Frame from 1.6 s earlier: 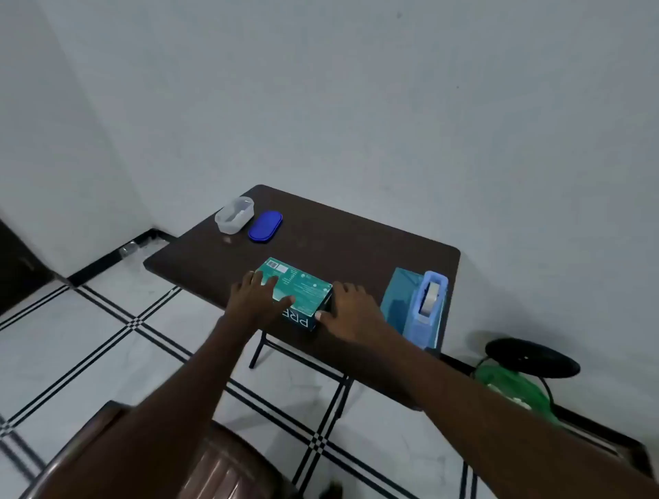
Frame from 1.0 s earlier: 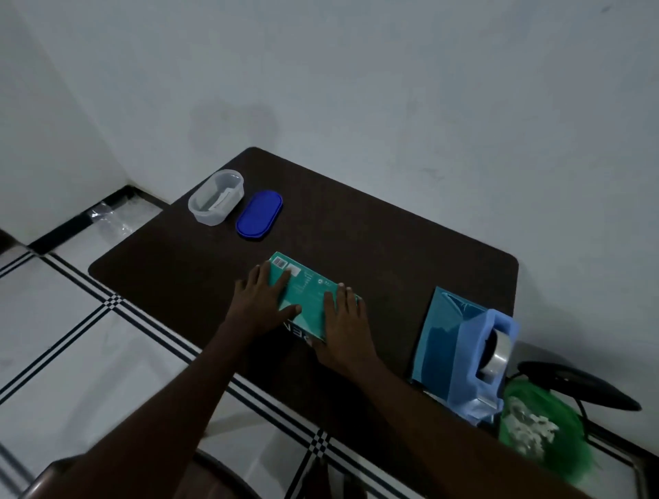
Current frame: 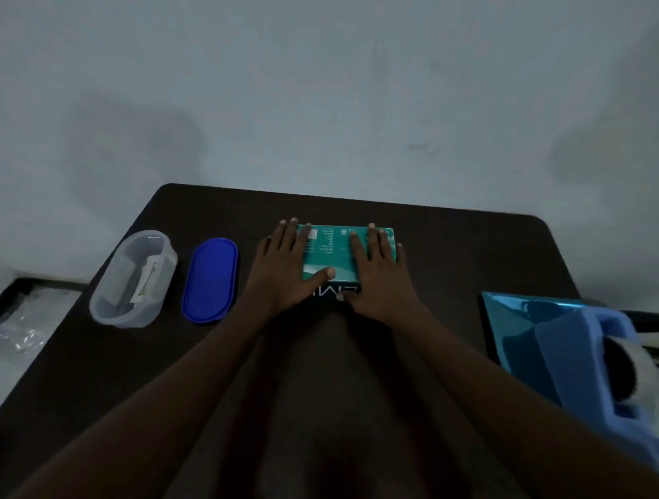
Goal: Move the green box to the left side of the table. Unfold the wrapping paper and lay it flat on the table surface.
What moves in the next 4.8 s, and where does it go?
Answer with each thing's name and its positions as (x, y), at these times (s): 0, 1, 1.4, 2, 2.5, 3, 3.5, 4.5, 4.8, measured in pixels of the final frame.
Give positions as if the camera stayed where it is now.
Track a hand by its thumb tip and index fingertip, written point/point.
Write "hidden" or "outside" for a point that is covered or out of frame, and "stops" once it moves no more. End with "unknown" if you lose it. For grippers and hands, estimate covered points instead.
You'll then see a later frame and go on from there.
green Premier box: (335, 259) (298, 328) (225, 399) (126, 383) (123, 401) (104, 394) stops
teal and silver wrapping paper: (525, 340) (525, 340) (525, 340) (525, 340) (525, 340) (525, 340) (532, 359) (365, 341) (365, 332)
blue tape dispenser: (602, 376) (602, 376) (602, 376) (602, 376) (602, 376) (602, 376) (593, 377) (461, 345) (447, 333)
left hand: (332, 270)/(306, 224) (302, 324)/(269, 312) (214, 408)/(202, 395) (83, 421)/(83, 373) (153, 399)/(133, 341) (450, 393)/(425, 359) (513, 391)/(510, 393) (310, 357)/(302, 358) (339, 338)/(313, 301)
right hand: (336, 293)/(356, 230) (307, 367)/(340, 321) (230, 424)/(252, 404) (125, 409)/(144, 379) (224, 379)/(250, 347) (515, 433)/(541, 428) (610, 449)/outside (465, 409)/(479, 429) (438, 394)/(468, 401)

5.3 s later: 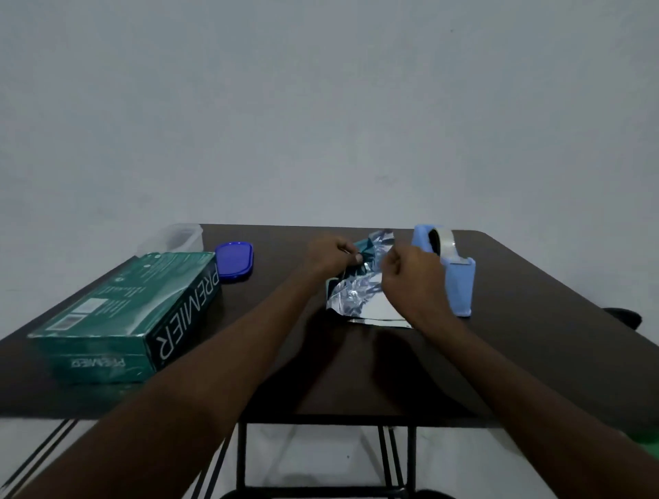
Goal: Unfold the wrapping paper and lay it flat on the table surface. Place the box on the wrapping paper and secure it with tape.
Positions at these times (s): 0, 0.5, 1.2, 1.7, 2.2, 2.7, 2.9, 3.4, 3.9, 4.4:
green Premier box: (139, 309) (139, 309) (139, 309) (139, 309) (139, 309) (139, 309) (139, 309) (172, 317) (188, 286) (319, 232)
teal and silver wrapping paper: (366, 283) (345, 259) (323, 223) (323, 265) (330, 283) (334, 291) (331, 292) (327, 302) stops
left hand: (359, 260)/(354, 257) (287, 194)/(301, 167) (317, 284)/(297, 261) (316, 263)/(299, 242) (322, 280)/(293, 256) (324, 281)/(302, 259) (322, 279)/(303, 257) (225, 249)/(194, 229) (231, 267)/(191, 235) (318, 240)/(280, 221)
right hand: (398, 260)/(395, 269) (365, 271)/(368, 269) (348, 203)/(346, 199) (347, 269)/(353, 264) (346, 271)/(358, 263) (347, 275)/(357, 270) (344, 269)/(358, 261) (271, 243)/(284, 257) (232, 224)/(245, 244) (362, 222)/(366, 232)

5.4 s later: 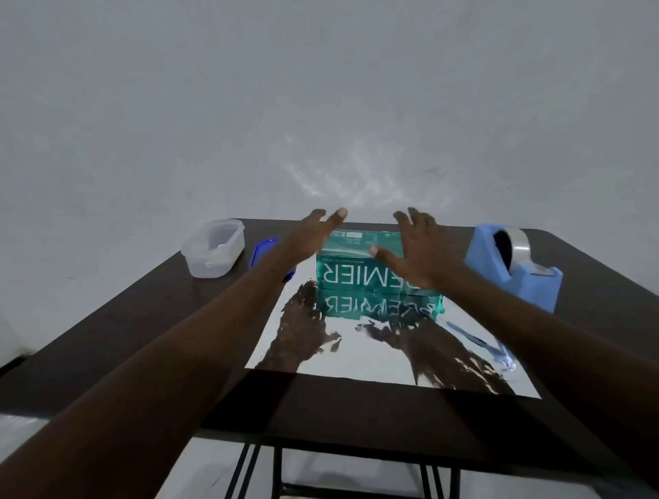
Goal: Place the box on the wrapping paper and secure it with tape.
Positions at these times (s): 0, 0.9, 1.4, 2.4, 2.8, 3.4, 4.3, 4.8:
teal and silver wrapping paper: (383, 319) (381, 319) (381, 309) (381, 304) (375, 307) (376, 307) (375, 300) (375, 299)
left hand: (350, 209)/(333, 235) (326, 235)/(325, 232) (332, 214)/(334, 210) (337, 262)/(333, 246) (331, 258)/(319, 250) (355, 252)/(357, 249) (346, 261)/(347, 259) (357, 254)/(350, 258)
right hand: (370, 245)/(398, 216) (354, 269)/(375, 233) (353, 269)/(384, 238) (383, 260)/(397, 252) (401, 258)/(400, 265) (402, 254)/(396, 257) (411, 267)/(405, 263) (400, 259)/(406, 263)

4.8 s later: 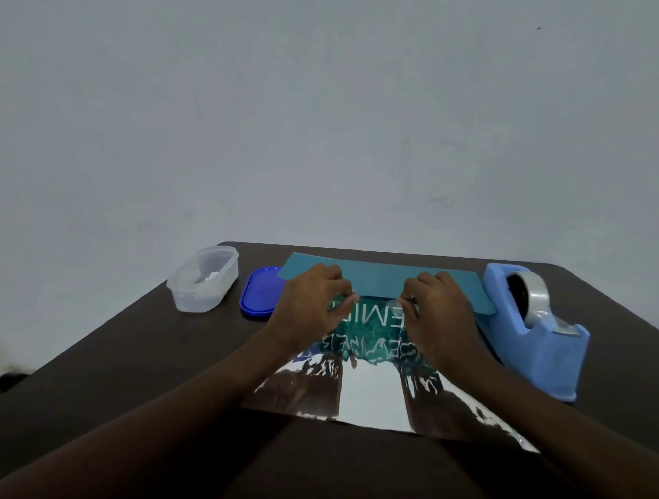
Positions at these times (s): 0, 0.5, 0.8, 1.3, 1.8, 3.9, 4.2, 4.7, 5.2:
teal and silver wrapping paper: (376, 348) (374, 351) (372, 350) (370, 351) (372, 352) (389, 352) stops
left hand: (357, 295)/(349, 298) (337, 290)/(340, 291) (321, 289)/(317, 289) (289, 313)/(302, 306) (308, 302)/(305, 302) (372, 298)/(376, 303) stops
right hand: (405, 300)/(411, 307) (410, 300)/(407, 306) (413, 301)/(408, 307) (419, 299)/(413, 308) (414, 302)/(414, 310) (578, 313)/(598, 301) (582, 320)/(578, 319) (573, 333)/(578, 351) (567, 352)/(573, 364)

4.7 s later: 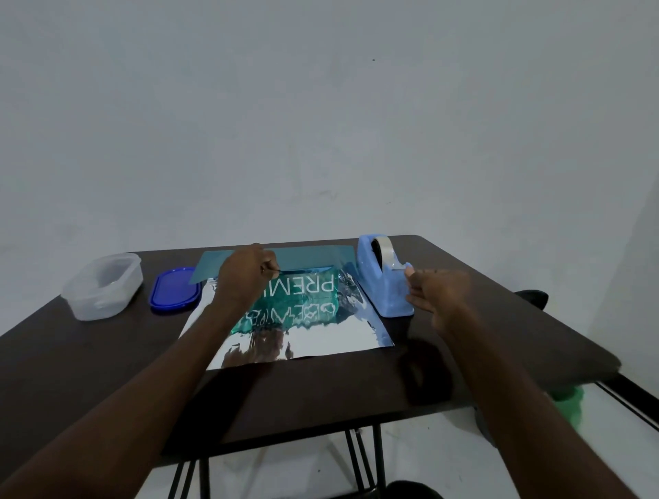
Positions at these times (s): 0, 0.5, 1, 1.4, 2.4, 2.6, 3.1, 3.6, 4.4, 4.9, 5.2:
left hand: (274, 272)/(276, 274) (274, 273)/(276, 274) (273, 272)/(276, 271) (276, 275)/(280, 273) (273, 276)/(275, 274) (273, 277)/(274, 275) (273, 279)/(274, 275) (270, 278)/(273, 275) (400, 298)/(381, 234) (395, 302)/(378, 230) (395, 302)/(379, 231)
right hand: (404, 269)/(408, 280) (403, 282)/(406, 288) (402, 288)/(404, 293) (337, 269)/(341, 276) (301, 292)/(309, 294) (304, 273)/(309, 279) (302, 272)/(296, 270) (307, 274)/(305, 274) (402, 256)/(411, 255) (403, 244)/(405, 252) (405, 279)/(406, 291)

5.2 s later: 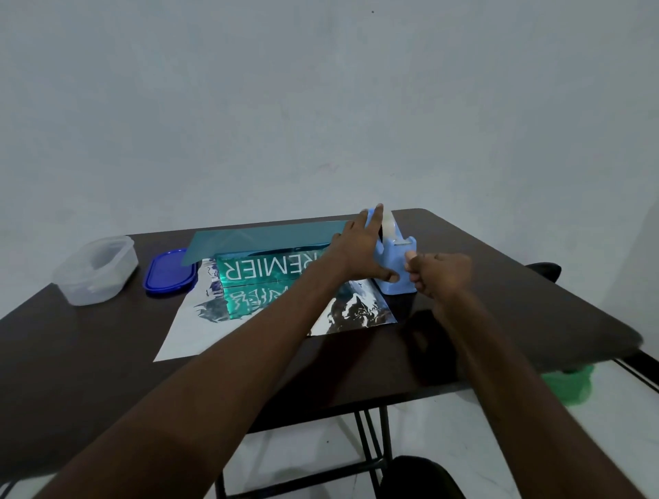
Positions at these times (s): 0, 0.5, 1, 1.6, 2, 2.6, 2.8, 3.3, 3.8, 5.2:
left hand: (397, 278)/(379, 203) (347, 234)/(347, 202) (284, 248)/(289, 246) (284, 251)/(288, 249) (278, 252)/(289, 251) (278, 252)/(288, 251) (285, 252)/(288, 249) (301, 231)/(298, 223) (403, 268)/(380, 201) (364, 257)/(357, 211)
right hand: (407, 253)/(408, 266) (393, 259)/(394, 267) (299, 241)/(307, 239) (317, 245)/(327, 231) (311, 235)/(305, 235) (310, 245)/(301, 248) (326, 251)/(321, 255) (355, 201)/(363, 208) (399, 236)/(415, 235) (398, 265)/(399, 277)

